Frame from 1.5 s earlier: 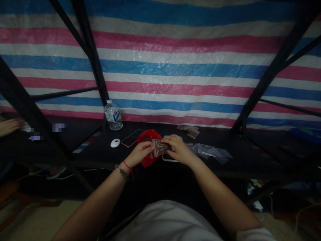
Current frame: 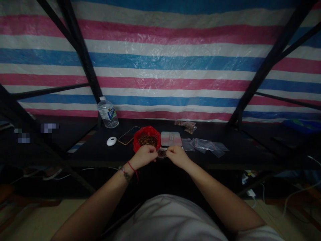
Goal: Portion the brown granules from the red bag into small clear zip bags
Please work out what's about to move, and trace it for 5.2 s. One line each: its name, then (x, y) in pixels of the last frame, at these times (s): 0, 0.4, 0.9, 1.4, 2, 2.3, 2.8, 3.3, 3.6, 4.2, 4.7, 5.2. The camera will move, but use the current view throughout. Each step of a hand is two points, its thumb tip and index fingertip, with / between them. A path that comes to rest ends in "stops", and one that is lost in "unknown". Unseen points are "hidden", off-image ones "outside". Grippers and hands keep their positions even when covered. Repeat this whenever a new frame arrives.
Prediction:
small clear zip bag: (161, 153) (157, 151) (160, 144) (155, 140) (150, 137) (149, 133) (147, 134) (146, 133) (160, 122) (203, 142) (202, 142) hidden
left hand: (156, 154)/(155, 159) (152, 145)/(150, 151) (152, 142)/(152, 135) (148, 138)/(148, 139) (147, 142)/(145, 134) (150, 159)/(149, 148) (145, 148)/(148, 149) (146, 151)/(147, 152) (151, 151)/(146, 155) (150, 143)/(151, 141) stops
right hand: (166, 152)/(169, 159) (164, 151)/(161, 144) (162, 148)/(162, 144) (160, 142)/(161, 140) (152, 129)/(150, 127) (149, 126)/(148, 127) (147, 127)/(146, 128) (148, 124)/(147, 125) (167, 117)/(166, 115) (209, 139)/(211, 136) (196, 134)/(197, 131) unknown

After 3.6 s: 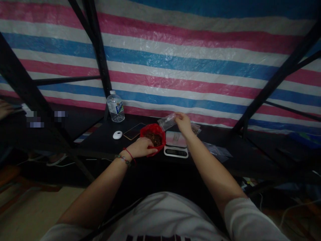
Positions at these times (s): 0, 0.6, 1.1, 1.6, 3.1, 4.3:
small clear zip bag: (168, 121) (207, 146) (205, 146) hidden hidden hidden
small clear zip bag: (196, 128) (196, 128) (196, 128) hidden (172, 153) (167, 146)
left hand: (157, 149)/(151, 152) (156, 141)/(156, 139) (157, 143)/(155, 139) (157, 143)/(157, 138) (173, 152)/(169, 158) (158, 143)/(158, 149)
right hand: (175, 117)/(173, 115) (213, 143)/(215, 140) (200, 137)/(202, 133) unknown

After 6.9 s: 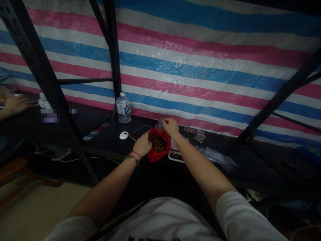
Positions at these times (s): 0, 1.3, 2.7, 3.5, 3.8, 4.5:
small clear zip bag: (160, 127) (210, 152) hidden hidden hidden hidden
small clear zip bag: (190, 130) (190, 130) (188, 127) (174, 143) (179, 146) (175, 156)
left hand: (149, 142)/(152, 131) (149, 140)/(150, 131) (150, 137)/(150, 131) (172, 149)/(170, 147) (168, 143)/(166, 147) (176, 155)/(172, 158)
right hand: (164, 121)/(162, 123) (201, 153)/(204, 148) (190, 133)/(188, 130) (172, 148)/(172, 138) (178, 144)/(177, 145) (169, 161)/(172, 161)

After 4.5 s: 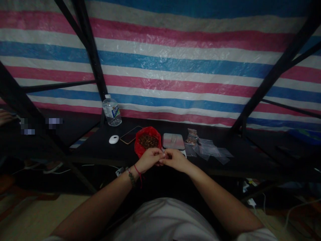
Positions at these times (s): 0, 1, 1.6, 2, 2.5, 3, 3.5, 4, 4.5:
small clear zip bag: (164, 157) (162, 145) (157, 132) (148, 132) (148, 131) (148, 129) (165, 122) (209, 147) (207, 148)
left hand: (167, 155)/(163, 158) (154, 149)/(153, 154) (145, 141)/(146, 142) (148, 159)/(150, 157) (148, 147)/(153, 146) (148, 146)/(152, 146) (150, 151)/(150, 152) stops
right hand: (160, 161)/(164, 161) (169, 145)/(168, 140) (163, 134)/(163, 131) (151, 125)/(149, 127) (150, 125)/(149, 127) (150, 126)/(149, 127) (171, 119)/(169, 118) (216, 147)/(220, 143) (200, 143)/(203, 140)

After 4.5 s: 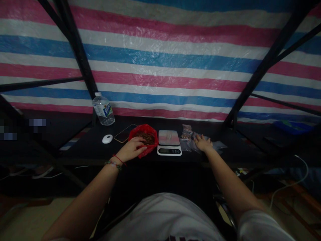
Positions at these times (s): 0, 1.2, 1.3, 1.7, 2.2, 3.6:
small clear zip bag: (187, 135) (170, 154) (166, 162) (167, 166) (160, 159) (153, 143)
left hand: (147, 148)/(147, 148) (157, 148)/(159, 148) (159, 151)/(158, 156) (163, 163)/(159, 167) (163, 155)/(159, 160) (146, 140)/(146, 145)
right hand: (194, 138)/(197, 135) (165, 142)/(164, 144) (160, 150)/(158, 152) (161, 154)/(158, 154) (157, 161)/(161, 162) (161, 148)/(159, 145)

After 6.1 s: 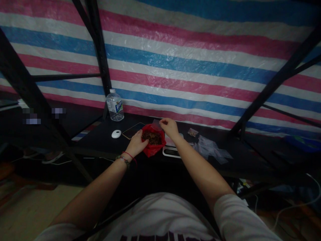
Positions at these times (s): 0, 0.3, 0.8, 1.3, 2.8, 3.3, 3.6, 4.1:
small clear zip bag: (157, 126) (157, 124) (205, 137) hidden hidden hidden hidden hidden
small clear zip bag: (193, 133) (193, 133) (193, 133) (194, 132) (173, 150) (173, 156) (170, 156) (169, 148)
left hand: (148, 139)/(148, 130) (149, 140)/(148, 130) (147, 138)/(149, 133) (156, 141)/(159, 139) (170, 151)/(168, 154) (171, 155)/(169, 160) (165, 155)/(166, 160) (159, 148)/(158, 154)
right hand: (161, 122)/(159, 123) (161, 123)/(159, 121) (210, 136)/(211, 134) (195, 136)/(196, 132) (166, 157)/(171, 156) (171, 156)/(172, 162) (169, 155)/(171, 162) (173, 146)/(171, 141)

